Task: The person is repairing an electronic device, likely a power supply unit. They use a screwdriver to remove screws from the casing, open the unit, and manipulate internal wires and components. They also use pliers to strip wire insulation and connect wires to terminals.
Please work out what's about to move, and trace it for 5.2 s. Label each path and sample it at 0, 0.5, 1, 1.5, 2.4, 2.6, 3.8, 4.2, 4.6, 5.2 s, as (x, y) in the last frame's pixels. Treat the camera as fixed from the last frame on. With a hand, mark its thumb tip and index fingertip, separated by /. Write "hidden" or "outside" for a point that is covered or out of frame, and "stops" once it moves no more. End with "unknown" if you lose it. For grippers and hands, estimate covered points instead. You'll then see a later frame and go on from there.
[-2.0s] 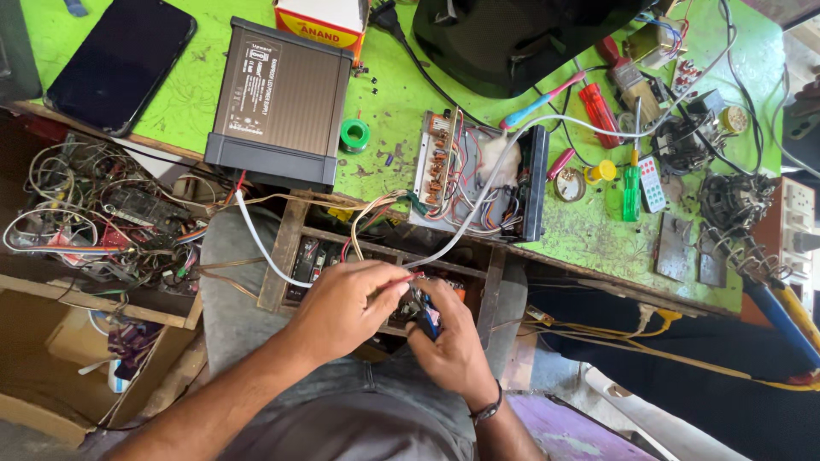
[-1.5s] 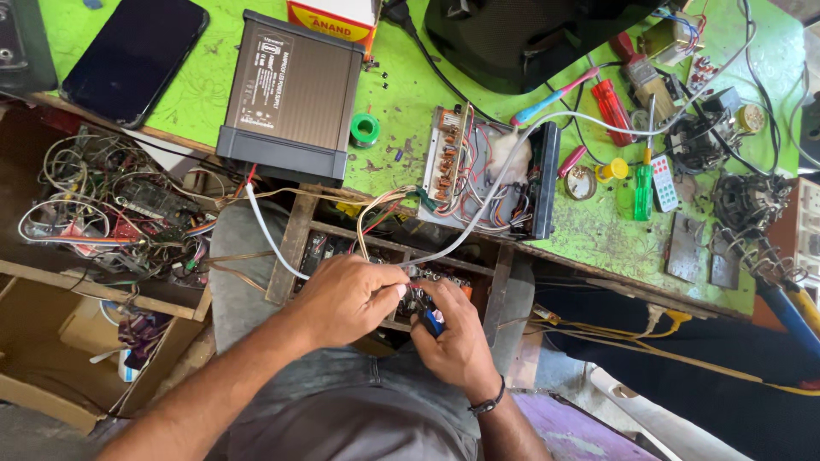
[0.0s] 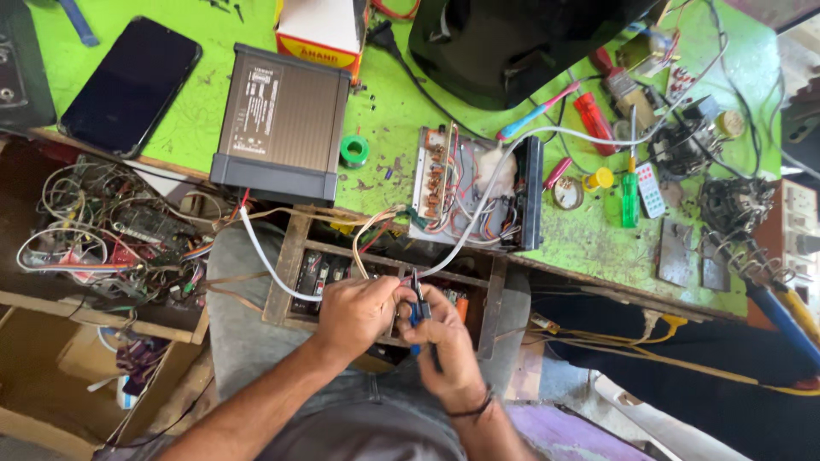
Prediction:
blue-handled cutting pliers: (418, 309) (421, 311) (424, 311) (421, 319) (463, 312) (458, 326) (595, 238) (586, 245) stops
grey metal power supply unit: (282, 124) (282, 124) (282, 124) (282, 124) (282, 124) (282, 124) (303, 125) (291, 123) (286, 131) (286, 131)
thin red wire: (395, 288) (345, 258) (343, 264) (337, 257) (397, 279) (409, 283) (312, 293) stops
left hand: (403, 292)/(400, 292) (406, 292)/(408, 277) (407, 291)/(406, 287) (408, 328)/(399, 297) (400, 285)/(392, 279) (407, 292)/(396, 279) (293, 180)/(286, 163) (277, 190)/(259, 146) (311, 329)/(310, 314) (364, 379)/(366, 345)
right hand: (409, 331)/(408, 294) (406, 328)/(406, 290) (413, 315)/(411, 291) (409, 334)/(403, 321) (458, 321)/(460, 294) (435, 336)/(433, 317) (589, 211)/(611, 204) (600, 267)/(608, 269) (412, 344)/(438, 295) (576, 263)/(612, 229)

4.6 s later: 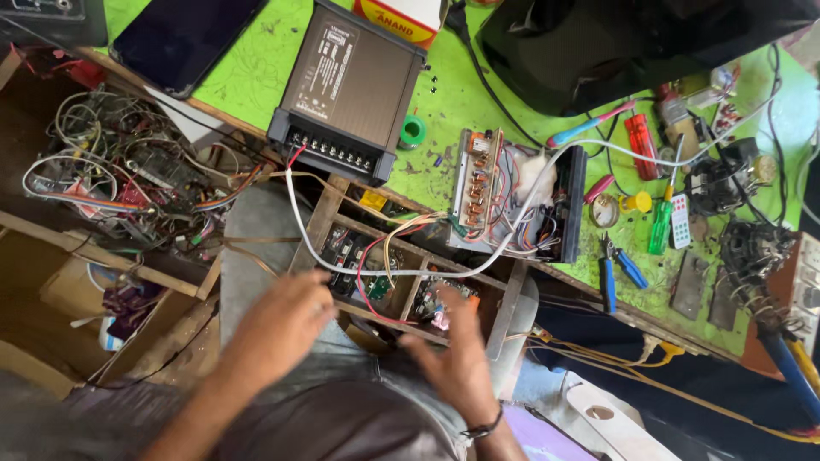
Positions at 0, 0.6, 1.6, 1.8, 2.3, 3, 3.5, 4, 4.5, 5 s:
red-handled screwdriver: (638, 133) (638, 133) (638, 133) (638, 133) (640, 130) outside (563, 260) (427, 283) (397, 132) (410, 125)
thin red wire: (360, 277) (360, 277) (360, 277) (360, 277) (360, 277) (349, 261) (362, 262) (375, 248) hidden hidden
left hand: (329, 304)/(330, 288) (381, 362)/(388, 329) (333, 331)/(336, 324) (339, 332)/(343, 320) (335, 301)/(332, 289) (352, 236)/(361, 221) (334, 201)/(357, 204) (365, 217)/(381, 220) (370, 186)/(360, 133) (379, 208)/(366, 176)
right hand: (423, 333)/(458, 290) (592, 279)/(634, 252) (605, 262)/(646, 256) (626, 245)/(659, 237) (630, 141)/(647, 141) outside (650, 298)/(741, 242) (485, 286)/(552, 238) (451, 103)/(482, 82) (458, 94)/(502, 76)

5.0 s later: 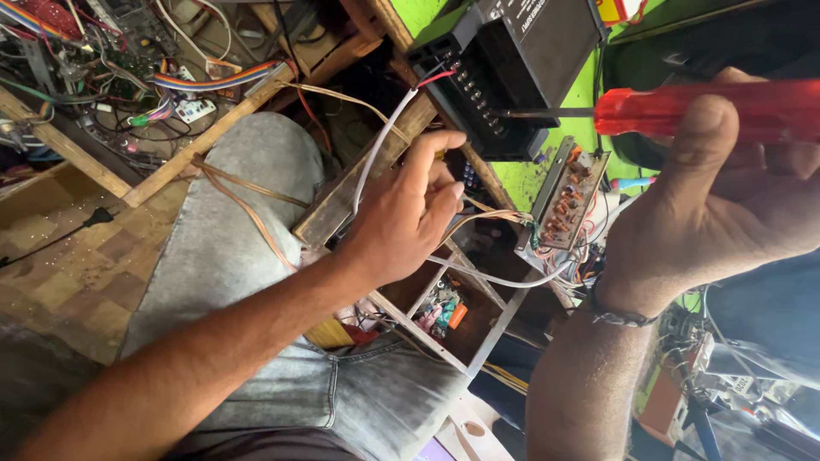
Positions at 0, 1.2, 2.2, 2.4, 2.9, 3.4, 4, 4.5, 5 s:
red-handled screwdriver: (647, 113) (639, 113) (666, 95) (665, 95) (649, 102) (670, 107) (628, 386) outside (505, 327)
grey metal power supply unit: (515, 67) (515, 67) (505, 25) (502, 17) (518, 48) (513, 52) stops
left hand: (461, 185)/(462, 141) (468, 162)/(465, 144) (446, 94)/(441, 34) (452, 99)/(437, 34) (459, 45)/outside (423, 259)/(408, 169) (511, 368)/(532, 316) (410, 302)/(438, 296) (391, 246)/(410, 242)
right hand: (718, 104)/(768, 108) (726, 112)/outside (756, 97)/(816, 27) (735, 103)/outside (748, 96)/outside (752, 178)/(806, 64) outside/(797, 379) outside/(737, 414) (571, 381)/(592, 351)

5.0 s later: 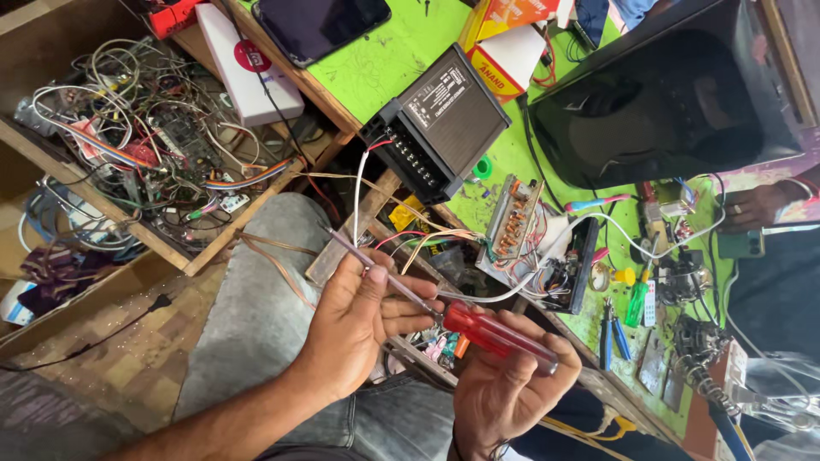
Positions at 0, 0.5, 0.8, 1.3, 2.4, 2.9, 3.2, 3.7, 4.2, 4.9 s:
red-handled screwdriver: (470, 324) (452, 316) (452, 317) (437, 305) (443, 326) (546, 213) (514, 169) (510, 161) (505, 165) (501, 152)
left hand: (373, 271)/(389, 268) (365, 264)/(382, 259) (365, 265)/(382, 261) (376, 271)/(384, 264) (394, 294)/(398, 285) (432, 160)/(428, 127) (440, 147)/(430, 126) (433, 137)/(425, 138) (433, 132)/(426, 132) (339, 309)/(347, 284)
right hand: (531, 363)/(551, 339) (520, 347)/(521, 318) (520, 343)/(516, 316) (482, 337)/(489, 313) (480, 363)/(513, 336) (603, 239)/(692, 199) (543, 171)/(625, 130) (533, 152)/(607, 119) (520, 156)/(600, 124) (562, 157)/(595, 101)

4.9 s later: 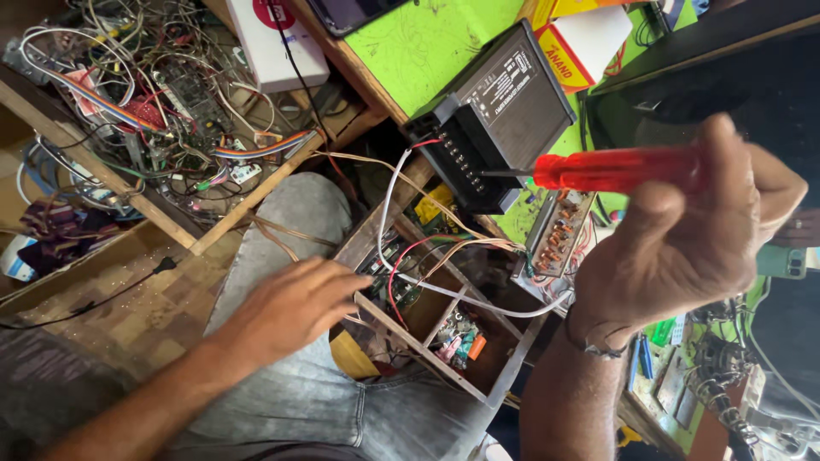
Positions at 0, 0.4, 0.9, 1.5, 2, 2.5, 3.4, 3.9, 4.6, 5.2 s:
thin red wire: (392, 274) (438, 252) (466, 189) (475, 191) (475, 195) hidden hidden hidden hidden hidden
left hand: (356, 309)/(366, 283) (421, 255)/(424, 233) (456, 199)/(446, 191) (456, 199)/(445, 194) (455, 196)/(442, 195) (457, 194)/(441, 194) (459, 194)/(445, 191) stops
right hand: (662, 191)/(716, 121) (636, 172)/(687, 119) (650, 162)/(704, 110) (661, 202)/(692, 124) (636, 174)/(670, 129) (633, 180)/(659, 134) (660, 165)/(689, 157) (627, 142)/(664, 159) (621, 136)/(674, 167) (660, 148)/(685, 154)

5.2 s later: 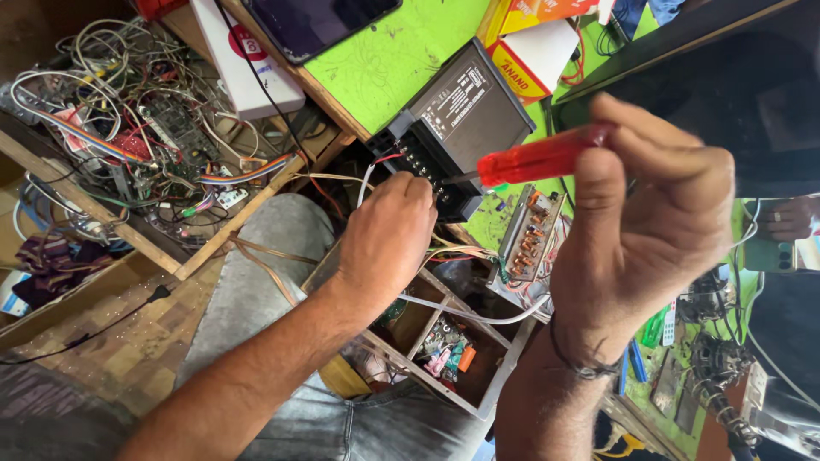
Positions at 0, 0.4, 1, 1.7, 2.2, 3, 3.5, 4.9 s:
thin red wire: hidden hidden (434, 204) (429, 201) (431, 202) (404, 220) (404, 220) (427, 209)
left hand: (432, 207)/(421, 202) (431, 206)/(420, 203) (435, 209)/(421, 202) (432, 204)/(420, 185) (430, 209)/(430, 173) (406, 200)/(388, 163) (398, 149)/(416, 118) (437, 191)/(424, 213)
right hand: (581, 148)/(613, 152) (574, 133)/(612, 167) (559, 169)/(618, 157) (574, 158)/(625, 138) (564, 152)/(612, 133) (541, 144)/(608, 124) (599, 135)/(622, 126) (602, 142)/(608, 93)

